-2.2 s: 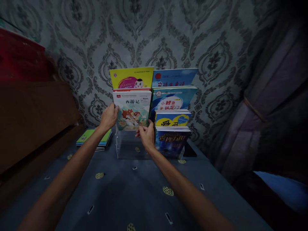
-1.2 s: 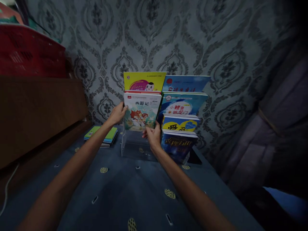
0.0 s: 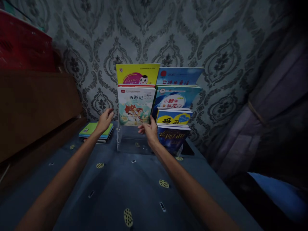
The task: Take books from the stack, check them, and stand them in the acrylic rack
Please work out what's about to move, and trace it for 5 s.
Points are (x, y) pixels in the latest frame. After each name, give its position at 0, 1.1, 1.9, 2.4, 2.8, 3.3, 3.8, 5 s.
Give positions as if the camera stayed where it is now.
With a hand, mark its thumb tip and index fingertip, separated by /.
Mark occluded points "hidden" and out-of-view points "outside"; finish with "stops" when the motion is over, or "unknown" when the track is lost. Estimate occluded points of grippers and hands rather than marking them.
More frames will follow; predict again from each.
green book with guitar-playing boy on cover: (94, 130) (94, 130) (94, 130) (94, 130) (94, 130) (94, 130) (94, 130) (93, 138)
left hand: (113, 113)/(115, 110) (165, 97)/(165, 86) (163, 96)/(163, 91) (157, 114)/(154, 105) (160, 116)/(155, 104) (162, 114)/(153, 103) (159, 120)/(156, 108) (91, 149)/(97, 145)
right hand: (142, 123)/(150, 115) (190, 92)/(192, 89) (189, 94)/(193, 92) (187, 95)/(192, 92) (188, 95)/(193, 93) (188, 95)/(193, 92) (188, 97)/(190, 92) (122, 194)/(114, 199)

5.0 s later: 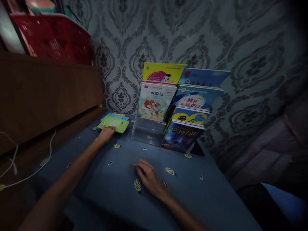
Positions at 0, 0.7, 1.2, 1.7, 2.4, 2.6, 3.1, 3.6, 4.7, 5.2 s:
green book with guitar-playing boy on cover: (113, 124) (115, 157) (126, 164) (123, 158) (120, 161) (116, 163) (125, 157) (137, 167) (139, 168) (140, 169)
left hand: (112, 132)/(116, 130) (114, 164)/(122, 161) (119, 179)/(129, 180) (119, 182)/(128, 177) (117, 180)/(126, 176) (118, 177)/(122, 177) (118, 140)/(123, 145) (124, 153)/(126, 149) (127, 150)/(130, 147) (129, 190)/(134, 179)
right hand: (137, 166)/(130, 168) (136, 170)/(131, 168) (105, 167)/(102, 159) (126, 158)/(125, 146) (134, 191)/(136, 164) (136, 196)/(135, 174) (139, 172)/(137, 175) (144, 169)/(142, 173) (147, 162)/(145, 153) (146, 162)/(145, 153)

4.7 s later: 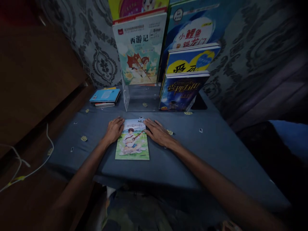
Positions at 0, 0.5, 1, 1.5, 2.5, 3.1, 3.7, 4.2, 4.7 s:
green book with guitar-playing boy on cover: (133, 139) (134, 140) (133, 140) (133, 139) (130, 139) (132, 139) (130, 139) (123, 136) (125, 136)
left hand: (123, 125)/(125, 121) (128, 158)/(132, 149) (140, 160)/(140, 147) (143, 157)/(143, 149) (135, 157)/(142, 151) (136, 158)/(143, 152) (139, 157)/(143, 153) (134, 151)/(132, 145) (129, 147)/(133, 138)
right hand: (144, 130)/(142, 122) (144, 130)/(142, 122) (144, 131)/(141, 122) (145, 130)/(142, 123) (138, 139)/(133, 140) (135, 129)/(132, 123) (147, 146)/(141, 143) (137, 145)/(133, 145) (148, 130)/(146, 130)

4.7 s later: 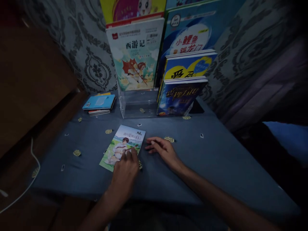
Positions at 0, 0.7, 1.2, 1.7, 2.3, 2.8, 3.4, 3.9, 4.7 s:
green book with guitar-playing boy on cover: (123, 148) (126, 151) (126, 154) (132, 146) (138, 130) (140, 130) (139, 129) (138, 131) (131, 129)
left hand: (130, 161)/(133, 150) (127, 154)/(129, 146) (117, 140)/(115, 132) (113, 126)/(117, 126) (126, 126)/(130, 126) (125, 127)/(130, 128) (120, 127)/(129, 128) (119, 127)/(129, 129) (113, 123)/(121, 128)
right hand: (149, 140)/(146, 140) (148, 142)/(142, 140) (146, 145)/(139, 141) (140, 136)/(135, 134) (146, 133)/(145, 129) (144, 134)/(148, 125) (142, 138)/(150, 123) (142, 139)/(148, 124) (145, 135)/(141, 131)

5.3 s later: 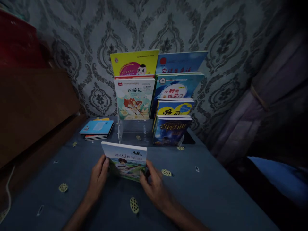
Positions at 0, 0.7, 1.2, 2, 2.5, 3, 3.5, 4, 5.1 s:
green book with guitar-playing boy on cover: (125, 162) (133, 145) (138, 103) (130, 113) (132, 116) (132, 115) (132, 116) (132, 119) (132, 120)
left hand: (110, 158)/(113, 157) (116, 139)/(117, 147) (119, 100)/(121, 107) (116, 111)/(118, 115) (118, 112)/(119, 114) (118, 111)/(119, 114) (118, 112)/(119, 115) (117, 113)/(118, 117) (106, 136)/(101, 127)
right hand: (142, 171)/(137, 159) (146, 152)/(144, 145) (153, 113)/(152, 112) (142, 116)/(140, 113) (141, 120)/(145, 106) (139, 118)/(142, 107) (139, 121)/(143, 107) (142, 125)/(143, 111) (138, 164)/(135, 151)

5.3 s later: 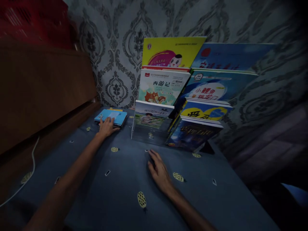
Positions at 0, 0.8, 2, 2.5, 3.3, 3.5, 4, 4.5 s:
light blue paperback book: (111, 117) (109, 132) (135, 196) (135, 193) (129, 185) (131, 185) (131, 186) (128, 186)
left hand: (118, 127)/(115, 119) (107, 140)/(109, 138) (125, 204)/(136, 205) (117, 201)/(132, 202) (124, 168)/(130, 158) (138, 185)/(146, 177) outside (108, 227)/(118, 196)
right hand: (149, 161)/(146, 151) (149, 162)/(145, 153) (111, 184)/(103, 175) (126, 164)/(123, 153) (143, 170)/(137, 157) (145, 168)/(138, 155) (141, 172)/(137, 158) (136, 215)/(128, 191)

